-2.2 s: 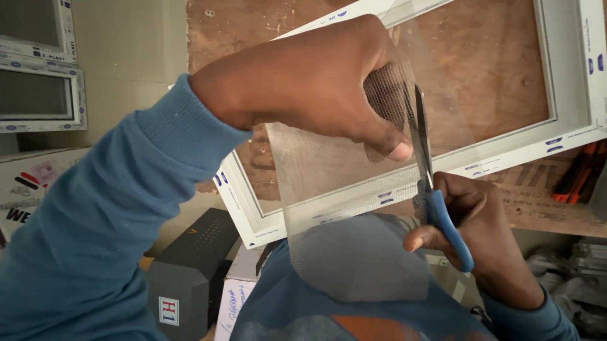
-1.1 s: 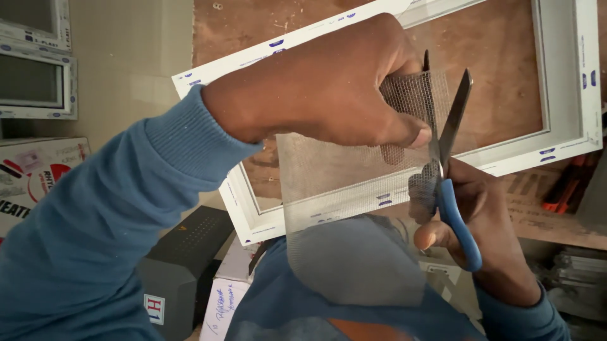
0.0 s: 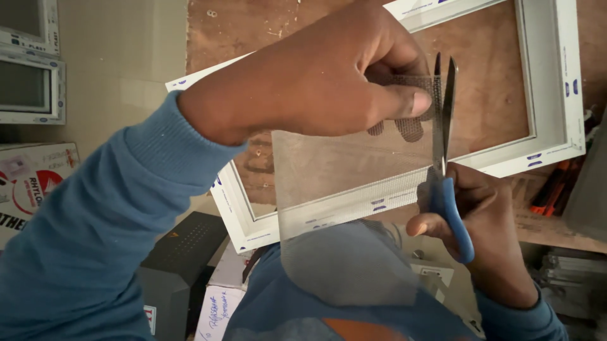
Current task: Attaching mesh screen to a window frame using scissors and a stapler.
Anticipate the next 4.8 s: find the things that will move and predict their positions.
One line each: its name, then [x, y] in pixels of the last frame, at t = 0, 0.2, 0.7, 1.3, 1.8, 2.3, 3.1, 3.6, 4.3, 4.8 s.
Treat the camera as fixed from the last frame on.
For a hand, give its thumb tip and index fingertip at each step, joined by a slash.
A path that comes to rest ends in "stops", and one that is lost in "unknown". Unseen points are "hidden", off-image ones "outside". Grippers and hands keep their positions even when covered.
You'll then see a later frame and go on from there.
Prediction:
blue-handled scissors: [441, 178] [439, 178] [443, 169] [440, 163] [441, 167] [433, 170] [448, 156] [565, 186] [513, 193] [504, 193]
grey mesh screen sheet: [351, 170] [351, 171] [351, 176] [348, 174] [349, 174] [343, 179] [347, 183] [387, 186] [391, 197] [385, 235]
left hand: [426, 106]/[409, 118] [420, 105]/[399, 126] [428, 124]/[406, 127] [421, 120]/[409, 129] [419, 126]/[406, 133] [413, 138]/[410, 145] [410, 149]/[401, 154] [318, 183]/[319, 158] [290, 192]/[292, 160] [273, 230]/[255, 208]
right hand: [411, 226]/[431, 208] [410, 225]/[430, 210] [416, 223]/[413, 182] [410, 218]/[418, 189] [406, 215]/[424, 196] [405, 218]/[414, 194] [411, 212]/[424, 180] [522, 196]/[537, 204] [501, 205]/[509, 210] [509, 199]/[520, 183]

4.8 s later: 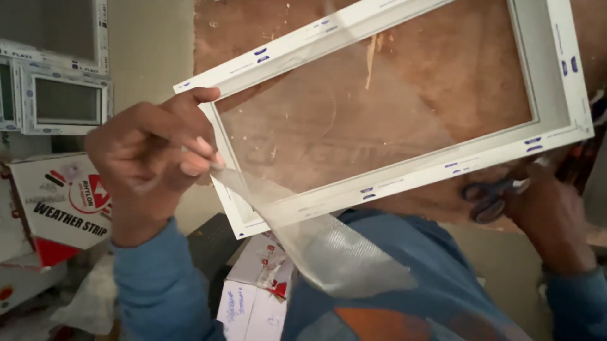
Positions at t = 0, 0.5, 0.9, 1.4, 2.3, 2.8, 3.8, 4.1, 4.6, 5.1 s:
blue-handled scissors: [498, 192] [535, 196] stops
grey mesh screen sheet: [318, 175] [291, 199] [315, 178] [327, 185] [249, 338] [383, 150] [384, 113] [376, 115] [370, 117] [371, 118]
left hand: [214, 153]/[208, 142] [138, 213]/[163, 190] [124, 214]/[133, 186] [114, 222]/[139, 185] [136, 93]/[142, 72] [211, 149]/[220, 118] [226, 155]/[205, 134] [232, 151]/[219, 131] [239, 153]/[225, 138] [259, 143]/[237, 129]
right hand: [505, 200]/[517, 184] [334, 116]/[339, 75] [382, 136]/[382, 107] [558, 280]/[536, 191] outside [472, 100]/[465, 87] [534, 62]/[549, 53] [512, 75]/[535, 47] [481, 92]/[499, 63] [459, 70]/[500, 28]

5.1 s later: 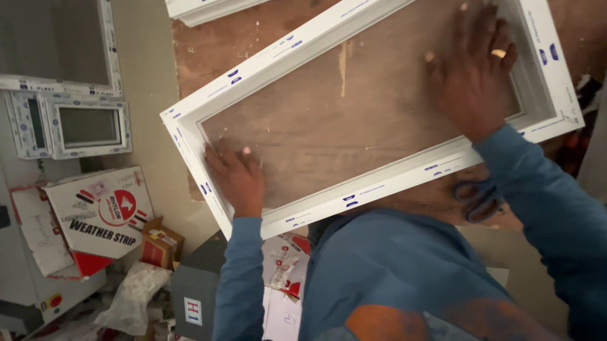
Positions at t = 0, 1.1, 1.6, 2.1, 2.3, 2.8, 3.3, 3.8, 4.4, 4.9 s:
grey mesh screen sheet: [351, 118] [346, 118] [345, 125] [321, 126] [337, 119] [329, 123] [326, 124] [331, 119] [327, 123] [320, 122]
white window frame: [360, 109] [343, 116] [334, 122] [295, 128] [304, 126] [304, 126] [304, 126] [304, 126] [304, 127] [296, 127]
left hand: [247, 152]/[225, 141] [249, 129]/[222, 111] [250, 130]/[221, 112] [252, 129]/[216, 113] [252, 130]/[214, 113] [255, 130]/[213, 119] [254, 136]/[211, 119] [253, 146]/[209, 127] [243, 151]/[195, 131] [240, 165]/[202, 130]
right hand: [432, 63]/[466, 17] [407, 37]/[431, 34] [436, 37]/[446, 33] [353, 91]/[353, 66] [279, 118]/[273, 89] [263, 128]/[249, 105] [262, 124]/[246, 98] [265, 119]/[252, 94] [258, 123]/[252, 98] [264, 159]/[253, 103]

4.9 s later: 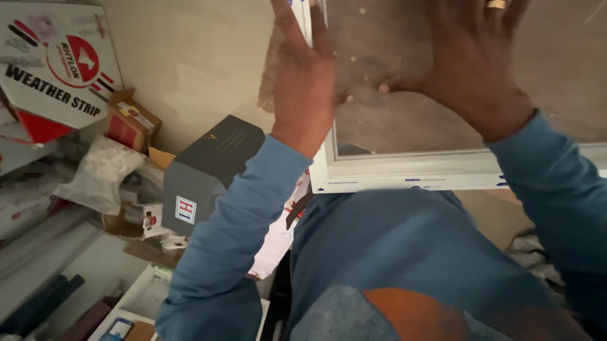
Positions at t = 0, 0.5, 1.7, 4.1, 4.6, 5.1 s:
grey mesh screen sheet: [531, 66] [525, 20] stops
white window frame: [512, 66] [567, 55] [572, 10] hidden hidden hidden
left hand: [342, 90]/[315, 6] [340, 92]/outside [319, 76]/outside unknown
right hand: [387, 93]/outside [398, 74]/outside outside unknown

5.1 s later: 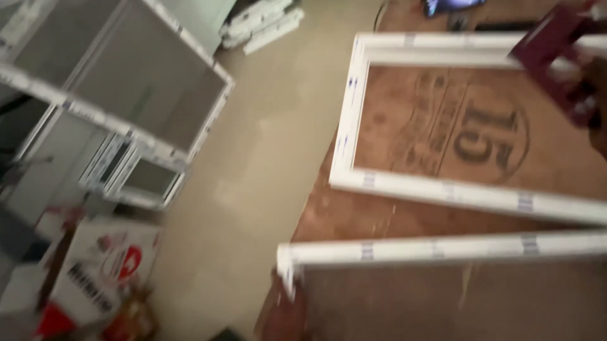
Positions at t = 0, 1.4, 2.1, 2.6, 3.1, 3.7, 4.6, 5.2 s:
white window frame: hidden [382, 340] [372, 335] [372, 334] [361, 339] [351, 326] [334, 322] outside
red staple gun: hidden [316, 302] [278, 283] [271, 277] [274, 277] [277, 286] [277, 275] [306, 333]

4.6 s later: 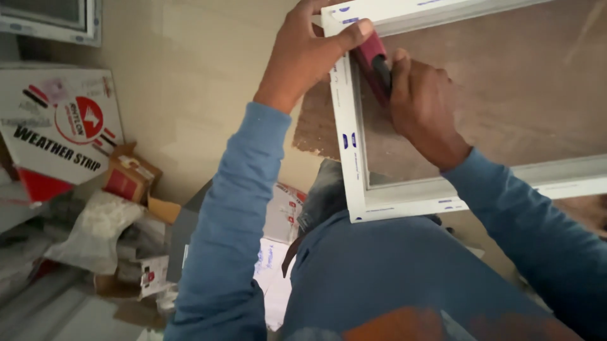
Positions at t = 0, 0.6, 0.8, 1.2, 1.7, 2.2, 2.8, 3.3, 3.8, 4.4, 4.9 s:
white window frame: [512, 90] [566, 110] [570, 117] [561, 116] [508, 93] [505, 73] [513, 73] [525, 71] [548, 79] [476, 72] [475, 77]
red staple gun: [375, 66] [468, 114] [474, 134] [469, 127] [406, 83] [403, 68] [396, 72] [401, 76] [415, 52] [388, 72] [383, 72]
left hand: [369, 30]/[346, 4] [359, 63]/[344, 35] [380, 81]/[369, 45] [387, 89]/[392, 50] [377, 83]/[377, 41] [377, 86]/[361, 53] [373, 87]/[359, 46] [434, 1]/outside [427, 31]/[407, 3] [409, 32]/outside [417, 31]/[402, 7]
right hand: [396, 66]/[403, 67] [470, 110]/[455, 135] [481, 130]/[462, 155] [487, 118]/[455, 141] [420, 77]/[403, 101] [415, 63]/[402, 85] [409, 60]/[395, 88] [415, 55]/[394, 85] [419, 52]/[407, 87] [415, 48]/[384, 95] [408, 42]/[384, 91]

